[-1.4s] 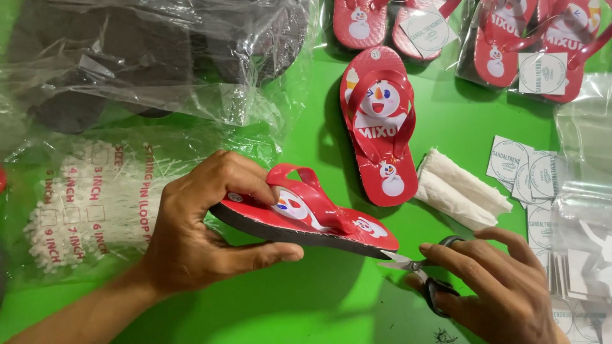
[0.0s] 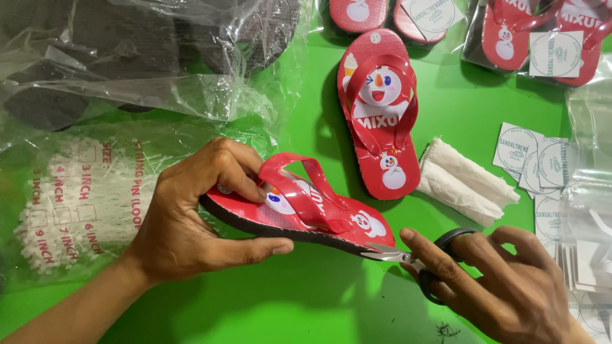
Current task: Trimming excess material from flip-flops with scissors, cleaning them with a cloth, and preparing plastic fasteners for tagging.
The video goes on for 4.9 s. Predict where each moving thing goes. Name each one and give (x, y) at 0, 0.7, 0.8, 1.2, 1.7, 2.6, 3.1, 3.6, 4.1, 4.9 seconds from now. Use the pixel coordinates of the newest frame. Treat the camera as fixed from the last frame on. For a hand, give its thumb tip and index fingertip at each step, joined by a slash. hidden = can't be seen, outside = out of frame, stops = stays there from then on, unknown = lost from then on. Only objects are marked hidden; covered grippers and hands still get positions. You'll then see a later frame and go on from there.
red flip-flop with snowman print and black sole: (302, 215) (302, 211) (302, 211) (302, 213) (301, 213) (302, 215) (302, 217) (302, 218) (303, 212) (315, 206)
black-handled scissors: (417, 260) (417, 258) (417, 259) (415, 260) (415, 260) (414, 260) (415, 263) (415, 263) (438, 249) (442, 260)
left hand: (287, 250)/(257, 202) (287, 244)/(253, 199) (286, 245)/(254, 199) (290, 248)/(256, 202) (290, 245)/(256, 202) (292, 251)/(257, 207) (294, 252)/(259, 208) (294, 254)/(259, 209) (292, 254)/(259, 208) (295, 248)/(275, 208)
right hand: (423, 262)/(411, 229) (423, 259)/(411, 229) (433, 262)/(412, 228) (429, 265)/(411, 228) (427, 259)/(411, 228) (405, 257)/(409, 226) (415, 262)/(409, 232) (418, 263)/(415, 231) (407, 261)/(429, 227) (414, 274)/(426, 237)

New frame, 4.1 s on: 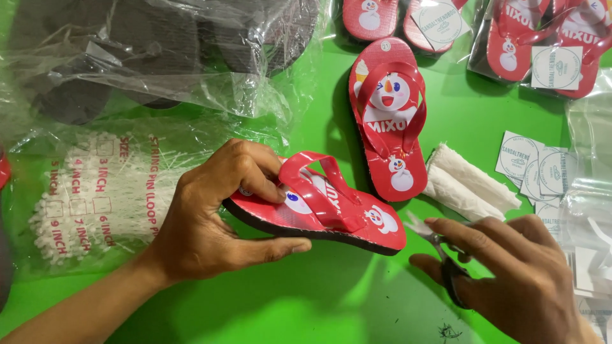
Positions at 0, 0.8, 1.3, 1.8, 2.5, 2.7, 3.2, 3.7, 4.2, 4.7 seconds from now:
black-handled scissors: (442, 248) (445, 260) (426, 266) (420, 257) (416, 258) (416, 258) (411, 258) (410, 255) (410, 256) (404, 253)
left hand: (305, 247)/(275, 202) (307, 242)/(289, 203) (302, 238)/(282, 193) (302, 242)/(282, 199) (301, 238)/(279, 199) stops
right hand: (411, 260)/(433, 227) (418, 273)/(430, 237) (405, 271)/(420, 236) (433, 259)/(419, 222) (432, 255)/(420, 227) (430, 260)/(424, 226) (425, 255)/(418, 230) (431, 256)/(418, 227) (417, 258)/(415, 229) (416, 254)/(411, 226)

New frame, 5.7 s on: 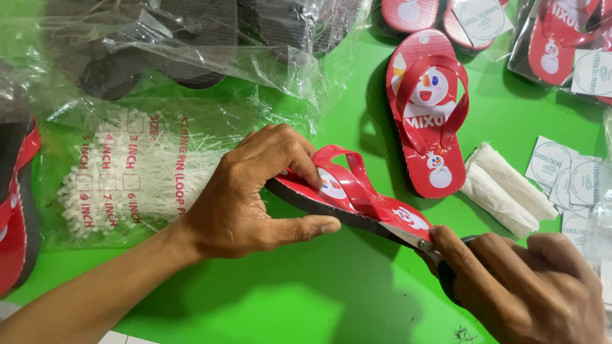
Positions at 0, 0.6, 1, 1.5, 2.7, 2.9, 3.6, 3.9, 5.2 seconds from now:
black-handled scissors: (433, 251) (433, 249) (433, 249) (429, 248) (441, 257) (440, 257) (450, 259) stops
right hand: (446, 251)/(443, 226) (442, 255)/(444, 226) (437, 250)/(442, 222) (431, 247)/(438, 224) (461, 262)/(453, 231) (451, 258)/(455, 234) (457, 263)/(468, 236) stops

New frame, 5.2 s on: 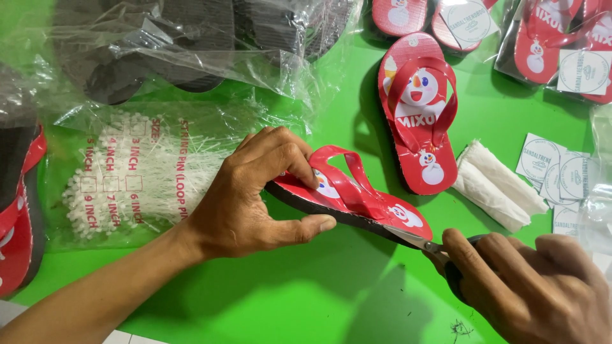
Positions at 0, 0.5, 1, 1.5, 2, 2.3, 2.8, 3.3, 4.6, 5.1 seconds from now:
red flip-flop with snowman print and black sole: (348, 199) (348, 200) (350, 199) (349, 197) (349, 197) (348, 189) (386, 216) (371, 200) (380, 222) (381, 232)
black-handled scissors: (439, 251) (438, 250) (437, 249) (428, 244) (427, 244) (447, 268) (508, 202) (462, 251) (485, 246) (492, 254)
left hand: (331, 220)/(308, 188) (329, 220)/(307, 189) (331, 219)/(308, 187) (331, 218)/(307, 186) (331, 219)/(309, 185) (334, 225)/(309, 191) (340, 263)/(334, 251) (315, 187)/(311, 150) (324, 213)/(323, 144) (325, 209)/(338, 151)
right hand: (446, 255)/(454, 229) (432, 250)/(455, 239) (430, 251)/(450, 236) (436, 252)/(436, 219) (440, 251)/(435, 217) (438, 258)/(449, 232) (464, 225)/(466, 183) (420, 270)/(422, 225) (461, 273)/(445, 232) (462, 281)/(449, 239)

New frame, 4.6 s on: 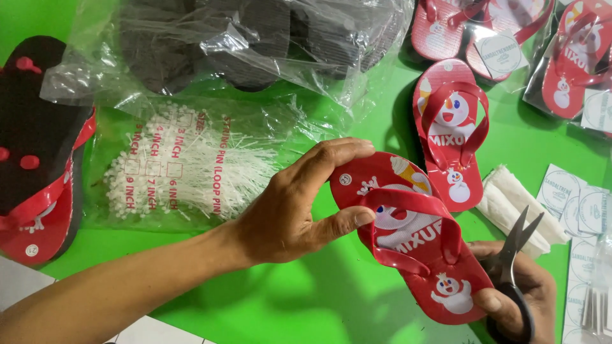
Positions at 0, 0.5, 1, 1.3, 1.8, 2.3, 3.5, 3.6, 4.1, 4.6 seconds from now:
red flip-flop with snowman print and black sole: (409, 234) (408, 244) (406, 248) (414, 244) (408, 261) (402, 210) (391, 201) (388, 202) stops
black-handled scissors: (507, 269) (514, 278) (517, 310) (501, 306) (477, 280) (471, 263) (439, 263) (437, 263) (427, 263) (429, 264)
left hand: (368, 217)/(370, 152) (368, 214)/(378, 161) (369, 212)/(384, 163) (368, 230)/(370, 211) (377, 274)/(374, 242) (402, 304)/(405, 293) (389, 233)/(382, 230) (386, 234)/(380, 229) stops
right hand: (482, 293)/(465, 252) (483, 302)/(469, 260) (468, 327)/(467, 270) (460, 317)/(475, 272) (453, 265)/(465, 253) (450, 279)/(483, 232) (447, 284)/(459, 248) (441, 287)/(457, 248) (433, 279)/(439, 248) (436, 283)/(439, 250)

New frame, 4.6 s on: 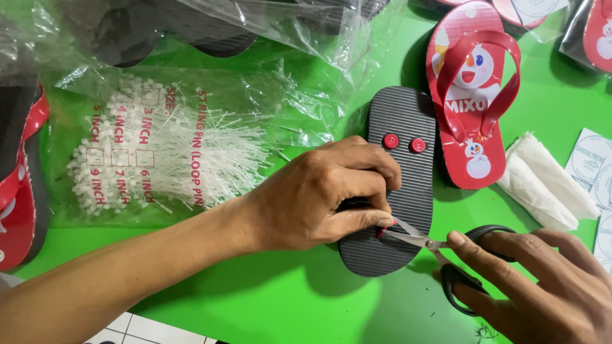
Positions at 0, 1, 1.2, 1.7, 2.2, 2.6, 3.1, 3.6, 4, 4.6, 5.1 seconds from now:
left hand: (394, 223)/(381, 216) (394, 220)/(377, 220) (394, 219)/(374, 218) (393, 218)/(371, 217) (392, 219)/(373, 216) (393, 218)/(372, 215) (391, 220)/(373, 215) (390, 220)/(371, 216) stops
right hand: (449, 268)/(453, 234) (451, 264)/(453, 235) (456, 263)/(461, 233) (447, 260)/(454, 238) (438, 291)/(449, 246) (441, 265)/(459, 230) (436, 264)/(449, 233) (426, 255)/(457, 233) (436, 270)/(451, 236) (433, 265)/(445, 234) (442, 262)/(449, 234)

